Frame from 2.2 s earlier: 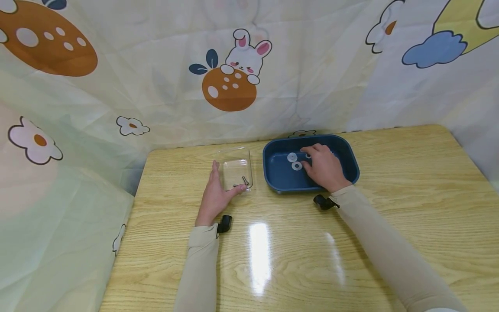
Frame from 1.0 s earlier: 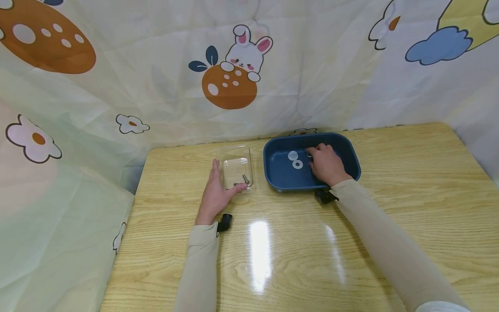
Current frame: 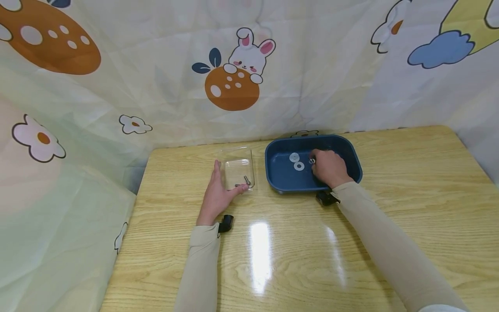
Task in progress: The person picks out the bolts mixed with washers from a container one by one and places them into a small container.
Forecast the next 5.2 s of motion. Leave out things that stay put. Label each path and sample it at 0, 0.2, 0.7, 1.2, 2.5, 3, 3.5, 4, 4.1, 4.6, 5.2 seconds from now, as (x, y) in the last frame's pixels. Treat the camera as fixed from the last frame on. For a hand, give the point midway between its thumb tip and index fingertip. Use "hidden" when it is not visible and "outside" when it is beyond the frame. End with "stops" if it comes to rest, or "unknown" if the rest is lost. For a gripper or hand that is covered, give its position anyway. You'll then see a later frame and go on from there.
short silver bolt: (313, 159) (313, 160) (312, 159) (308, 160) (292, 162) (281, 165) (268, 167) (257, 168) (255, 168) (250, 170) (238, 181)
right hand: (316, 160) (315, 161) (314, 158) (310, 159) (289, 162) (277, 165) (264, 168) (255, 170) (253, 171) (248, 173) (248, 174)

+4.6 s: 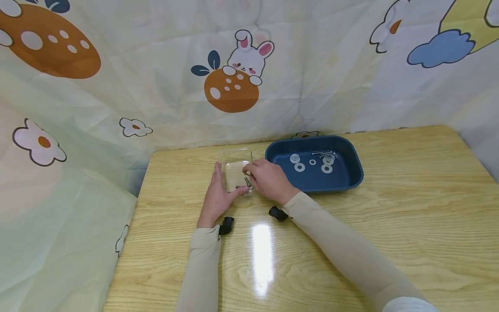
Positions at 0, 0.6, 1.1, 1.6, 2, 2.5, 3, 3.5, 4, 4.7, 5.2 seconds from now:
short silver bolt: (248, 172) (234, 186) stops
right hand: (248, 174) (248, 176) (255, 172) (269, 168) (284, 166) (302, 161) (314, 158) (318, 157) (321, 159) (324, 161) (323, 163)

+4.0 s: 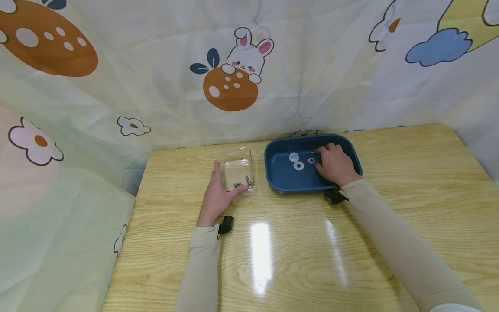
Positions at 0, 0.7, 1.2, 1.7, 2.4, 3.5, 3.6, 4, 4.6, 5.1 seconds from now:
small silver bolt: hidden (320, 156) (319, 157) (316, 158) (308, 159) (293, 162) (291, 162) (285, 164) (273, 167) (263, 172)
right hand: (320, 158) (323, 159) (322, 162) (320, 159) (309, 159) (293, 162) (291, 162) (286, 164) (273, 168) (263, 172)

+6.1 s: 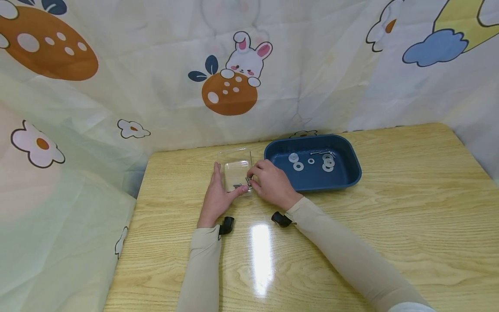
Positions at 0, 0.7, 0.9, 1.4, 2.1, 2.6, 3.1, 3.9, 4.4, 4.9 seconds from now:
small silver bolt: (249, 179) (238, 185) (238, 185) (238, 185) hidden hidden hidden hidden hidden hidden
right hand: (250, 180) (253, 181) (257, 177) (268, 170) (287, 162) (298, 158) (307, 155) (313, 156) (317, 156) (318, 158)

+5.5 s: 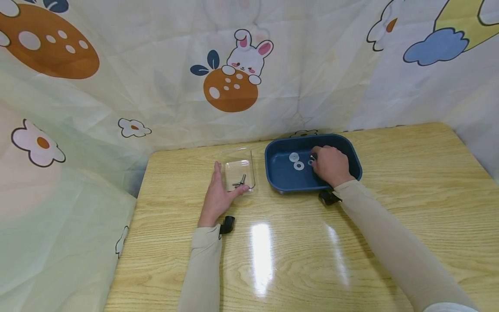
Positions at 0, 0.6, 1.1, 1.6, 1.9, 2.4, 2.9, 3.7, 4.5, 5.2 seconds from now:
long silver bolt: (313, 157) (309, 156) (303, 158) (295, 160) (288, 161) (277, 163) (269, 166) (252, 168) (244, 173) (244, 174)
right hand: (316, 157) (311, 156) (304, 157) (294, 159) (288, 162) (277, 164) (269, 166) (254, 169) (244, 175) (245, 174)

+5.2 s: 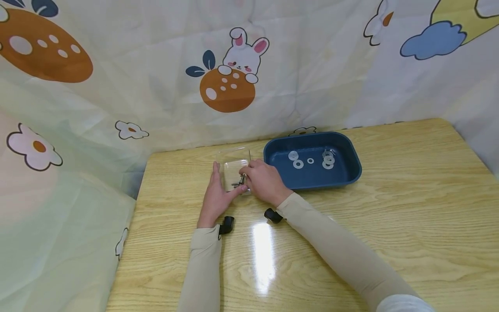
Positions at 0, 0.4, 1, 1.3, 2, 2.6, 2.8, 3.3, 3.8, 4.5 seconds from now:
right hand: (245, 176) (249, 176) (262, 169) (268, 166) (285, 162) (299, 158) (304, 156) (317, 151) (325, 151) (328, 154)

